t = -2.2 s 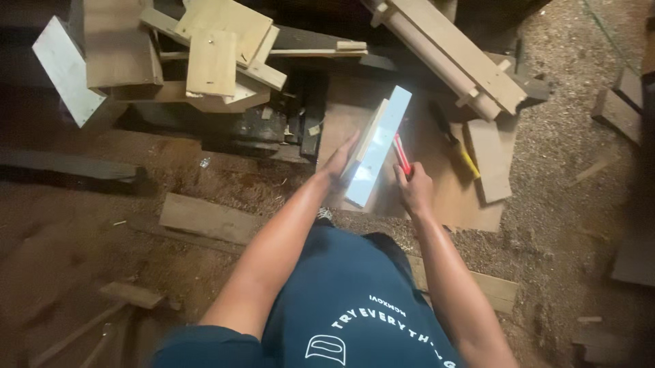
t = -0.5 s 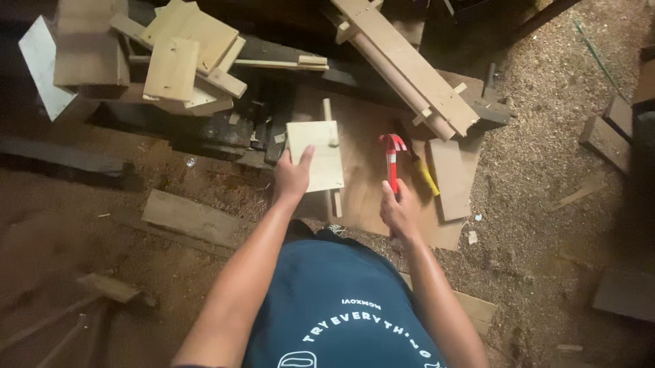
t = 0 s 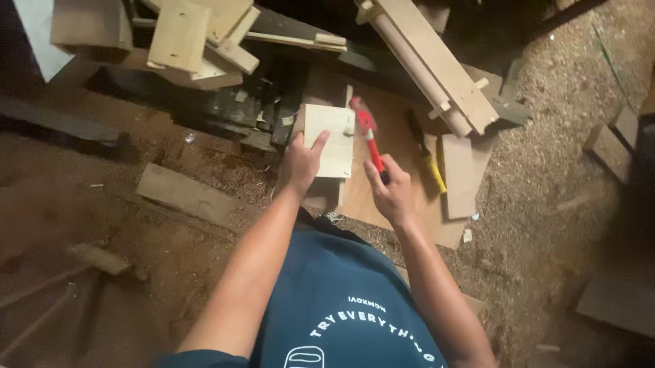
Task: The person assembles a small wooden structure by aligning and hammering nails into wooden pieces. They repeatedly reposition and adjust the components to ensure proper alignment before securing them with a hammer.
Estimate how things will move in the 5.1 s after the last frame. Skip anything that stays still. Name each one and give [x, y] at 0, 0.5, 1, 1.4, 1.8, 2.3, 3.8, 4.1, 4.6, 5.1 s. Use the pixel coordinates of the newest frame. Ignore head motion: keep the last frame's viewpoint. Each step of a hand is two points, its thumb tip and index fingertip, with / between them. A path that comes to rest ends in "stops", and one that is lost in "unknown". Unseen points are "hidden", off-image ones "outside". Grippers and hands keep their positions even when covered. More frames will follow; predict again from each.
red claw hammer: [372, 146] [384, 128] [369, 135] [397, 116] [358, 154] [375, 182] [385, 164] [395, 172] stops
white-faced wooden panel assembly with strip: [330, 141] [331, 142] [330, 141] [330, 142] [330, 142] [326, 130] [340, 158] [345, 161] [322, 175] [318, 168]
large brown plywood sheet: [389, 151] [389, 151] [389, 151] [389, 151] [389, 151] [389, 151] [389, 151] [389, 151] [401, 158] [393, 154]
left hand: [326, 134]/[320, 139] [328, 136]/[317, 144] [327, 134]/[315, 140] [325, 135]/[313, 144] [326, 138]/[313, 146] [321, 122]/[311, 134] [310, 145]/[323, 139] [321, 146]/[324, 154] [305, 162]/[305, 178] [302, 152]/[301, 164]
right hand: [370, 167]/[373, 174] [397, 155]/[389, 177] [378, 153]/[375, 180] [409, 147]/[396, 171] [373, 174]/[369, 199] [391, 207]/[385, 224] [383, 173]/[384, 168] [412, 184]/[410, 179] [479, 199]/[490, 191] [463, 198]/[473, 190]

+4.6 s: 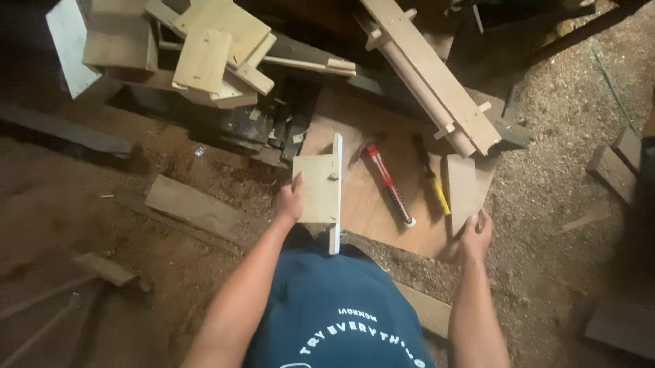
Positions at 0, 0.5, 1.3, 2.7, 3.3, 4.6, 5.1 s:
white-faced wooden panel assembly with strip: [319, 189] [316, 181] [335, 150] [357, 159] [340, 170] [220, 179] [252, 178]
tan layered plywood assembly with crossbar: [217, 43] [217, 43] [217, 43] [217, 43] [217, 43] [201, 66] [233, 44]
large brown plywood sheet: [394, 172] [382, 169] [410, 193] stops
left hand: [303, 175]/[303, 191] [300, 166]/[299, 178] [320, 146]/[326, 146] [345, 154]/[345, 157] [315, 152]/[326, 156] [221, 193]/[208, 177] [250, 189]/[240, 168]
right hand: [472, 214]/[482, 206] [456, 213]/[466, 206] [357, 166]/[364, 154] [359, 171]/[356, 180] [364, 168]/[360, 164] [243, 107]/[292, 75] [293, 82]/[310, 64]

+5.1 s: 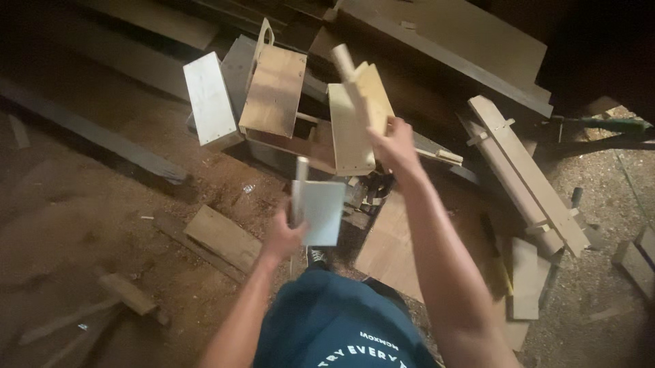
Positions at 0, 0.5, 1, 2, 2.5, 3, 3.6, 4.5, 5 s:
red claw hammer: [456, 244] [456, 244] [467, 246] [493, 251] [498, 257] [587, 259] stops
white-faced wooden panel assembly with strip: [317, 212] [409, 225] [436, 228] [460, 244] stops
tan layered plywood assembly with crossbar: [370, 104] [542, 190] [582, 235] [586, 220] [539, 223] [522, 211] [551, 208] [543, 209] [517, 205]
left hand: [310, 222]/[300, 201] [393, 222]/[389, 195] [423, 207]/[416, 187] [428, 195]/[437, 204] [407, 194]/[424, 205] [416, 207]/[422, 212] [434, 214]/[430, 219] [443, 218]/[433, 217] [438, 211]/[429, 203]
right hand: [368, 134]/[380, 122] [495, 208]/[488, 174] [524, 260]/[499, 227] [459, 260]/[464, 252] [453, 264]/[458, 257] [475, 258]/[463, 252] [432, 250]/[469, 222] [442, 249]/[460, 228] [438, 246]/[446, 225]

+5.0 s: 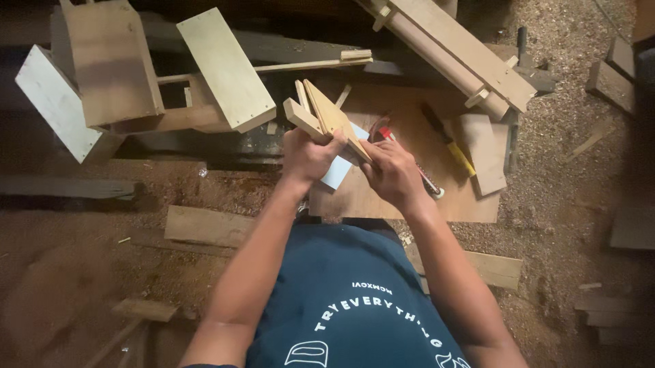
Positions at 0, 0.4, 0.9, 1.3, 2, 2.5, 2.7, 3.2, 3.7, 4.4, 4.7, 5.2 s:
red claw hammer: [414, 169] [414, 169] [414, 169] [406, 144] [392, 148] [377, 151] [377, 151] [377, 151] [369, 150] [359, 150] [355, 147] [373, 155]
white-faced wooden panel assembly with strip: [338, 169] [338, 169] [338, 169] [338, 169] [331, 155] [328, 148] [303, 148] [242, 162] [134, 104] [161, 81] stops
tan layered plywood assembly with crossbar: [325, 121] [321, 117] [334, 121] [339, 127] [327, 123] [276, 177] [242, 196] [154, 229] [174, 214] [279, 183] [295, 172] [293, 167]
left hand: [342, 131]/[334, 124] [341, 125]/[334, 121] [322, 132]/[323, 133] [318, 134]/[319, 147] [331, 164]/[343, 139] [296, 201]/[276, 180] [263, 219]/[235, 202] [183, 238]/[146, 236] [199, 220]/[179, 211] [298, 173]/[290, 163] [306, 164]/[307, 156] [312, 154]/[309, 154]
right hand: [363, 166]/[360, 140] [363, 153]/[355, 134] [411, 143]/[412, 133] [403, 170]/[410, 154] [397, 178]/[401, 156] [335, 164]/[336, 136] [313, 160]/[322, 115] [294, 140]/[287, 135] [185, 75]/[184, 69] [367, 169]/[372, 156] [367, 176]/[371, 162] [375, 174]/[385, 171]

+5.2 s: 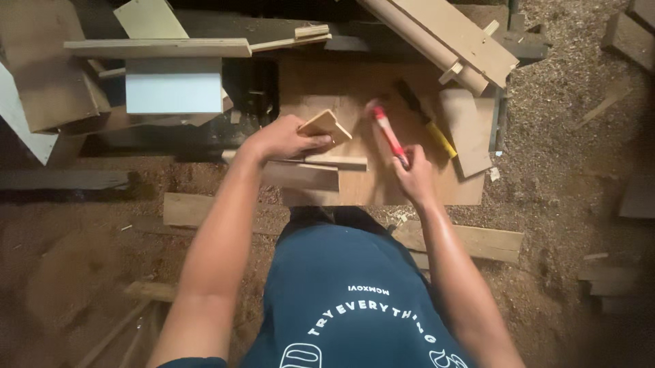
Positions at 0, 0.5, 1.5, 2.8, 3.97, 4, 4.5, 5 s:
red claw hammer: [390, 136] [404, 167] [375, 171] [385, 167] [384, 146] [384, 144] [384, 132] [386, 136]
tan layered plywood assembly with crossbar: [307, 158] [314, 147] [313, 165] [306, 159] [286, 158] [286, 156] [288, 145] [322, 76]
left hand: [327, 144]/[323, 142] [330, 125]/[314, 108] [338, 131]/[331, 132] [341, 187]/[316, 135] [321, 167]/[323, 130] [318, 165]/[323, 126] [301, 157]/[297, 107] [350, 60]/[318, 16]
right hand: [393, 157]/[403, 153] [400, 185]/[400, 201] [386, 190]/[392, 207] [391, 185]/[394, 204] [386, 162]/[393, 167] [385, 160]/[394, 162] [386, 151]/[401, 146] [387, 150]/[400, 148]

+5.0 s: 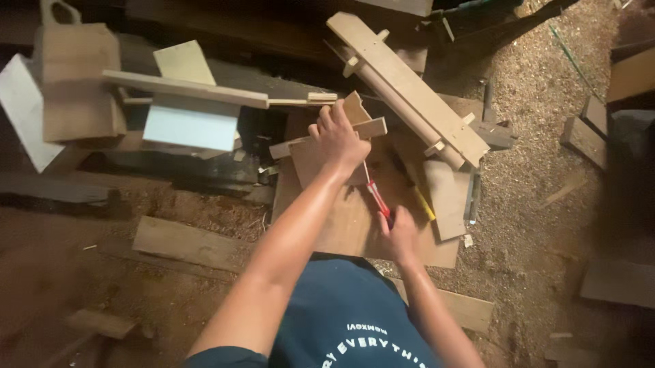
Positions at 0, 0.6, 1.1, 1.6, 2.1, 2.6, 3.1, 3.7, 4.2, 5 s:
red claw hammer: [380, 200] [380, 210] [396, 225] [420, 142] [426, 137] [440, 167] [404, 179] [390, 173] [424, 159] [409, 137]
tan layered plywood assembly with crossbar: [333, 143] [339, 145] [341, 146] [352, 152] [344, 170] [350, 155] [350, 155] [352, 154] [340, 147] [334, 147]
left hand: [359, 134]/[337, 95] [356, 155]/[316, 120] [354, 148]/[317, 141] [334, 126]/[325, 140] [339, 146]/[334, 140] [351, 115]/[343, 108] [352, 151]/[335, 125] [346, 133]/[334, 124] [343, 117]/[328, 123] [338, 115]/[326, 119]
right hand: [380, 214]/[391, 213] [382, 225]/[393, 222] [395, 247]/[391, 261] [401, 166]/[406, 166] [379, 157]/[400, 165] [399, 172]/[411, 186] [391, 191]/[391, 198] [388, 188]/[385, 201] [429, 165]/[445, 180] [431, 145]/[448, 140]

